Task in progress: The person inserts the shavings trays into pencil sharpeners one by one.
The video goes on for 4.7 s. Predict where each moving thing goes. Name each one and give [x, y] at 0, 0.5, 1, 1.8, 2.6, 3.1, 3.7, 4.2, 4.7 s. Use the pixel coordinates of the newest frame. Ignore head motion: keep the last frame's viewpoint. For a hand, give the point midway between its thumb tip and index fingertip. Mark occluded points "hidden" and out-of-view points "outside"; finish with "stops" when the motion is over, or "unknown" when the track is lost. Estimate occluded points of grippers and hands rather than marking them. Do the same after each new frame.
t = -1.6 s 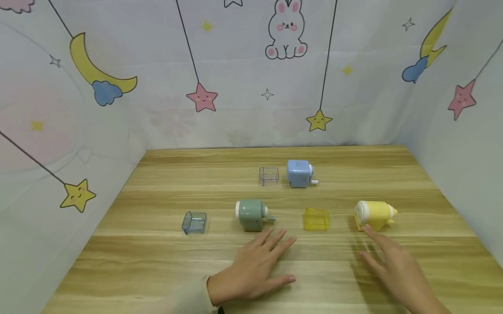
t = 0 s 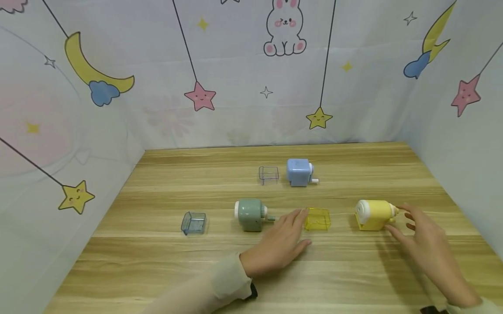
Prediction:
left hand: [304, 222] [305, 214] [305, 213] [306, 215] [307, 220] [308, 218] [310, 215] stops
right hand: [384, 216] [372, 211] stops

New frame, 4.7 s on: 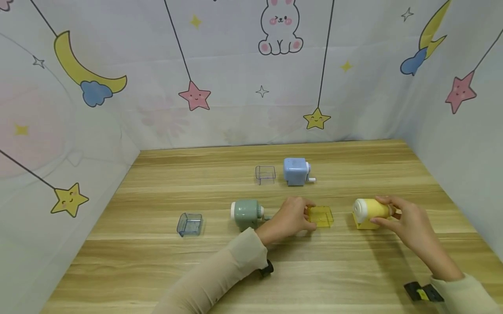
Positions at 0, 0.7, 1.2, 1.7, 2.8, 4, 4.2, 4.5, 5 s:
translucent yellow shavings tray: [321, 216] [322, 215] [323, 216] [325, 216] [334, 218] [338, 217] stops
left hand: [310, 214] [311, 214] [312, 214] [314, 214] [322, 216] [326, 216] stops

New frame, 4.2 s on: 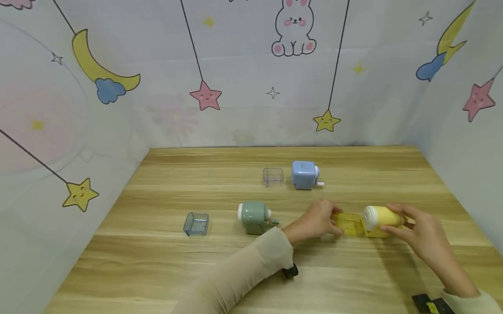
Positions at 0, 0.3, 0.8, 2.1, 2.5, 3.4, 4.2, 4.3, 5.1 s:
left hand: [337, 221] [337, 221] [339, 221] [343, 222] [345, 222] [347, 223] stops

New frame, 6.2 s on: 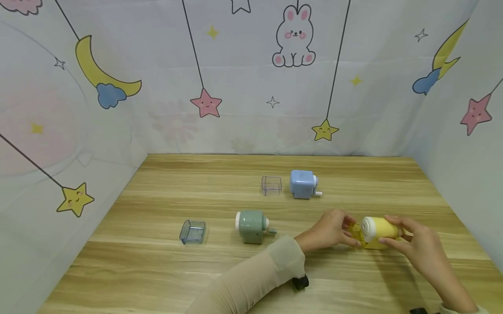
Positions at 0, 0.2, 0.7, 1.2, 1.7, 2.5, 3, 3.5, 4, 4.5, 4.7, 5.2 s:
left hand: [351, 233] [352, 233] [352, 233] [353, 233] [354, 234] [355, 234] [356, 234] [358, 234] [359, 235] stops

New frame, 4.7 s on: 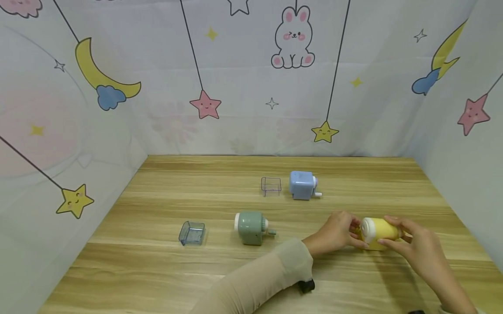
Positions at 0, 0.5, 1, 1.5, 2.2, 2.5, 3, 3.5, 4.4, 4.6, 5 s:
left hand: [359, 237] [361, 239] [362, 238] [361, 235] [351, 227] [343, 232] [334, 246] [323, 251] [301, 255] [292, 257] [278, 258]
right hand: [376, 229] [377, 230] [376, 231] [375, 232] [372, 229] [369, 222] [348, 230] [327, 239] [314, 238] [311, 238] [302, 237]

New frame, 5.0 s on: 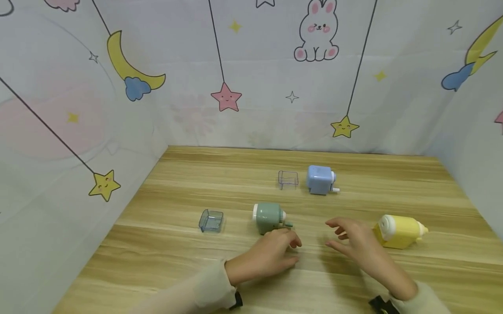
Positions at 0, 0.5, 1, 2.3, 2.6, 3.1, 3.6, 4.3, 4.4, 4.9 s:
left hand: [294, 250] [277, 254] [267, 251] [236, 225] [227, 221] [217, 217] [207, 218] stops
right hand: [320, 231] [310, 228] [304, 227] [292, 223] [290, 223] [289, 223] [283, 218] [266, 211] stops

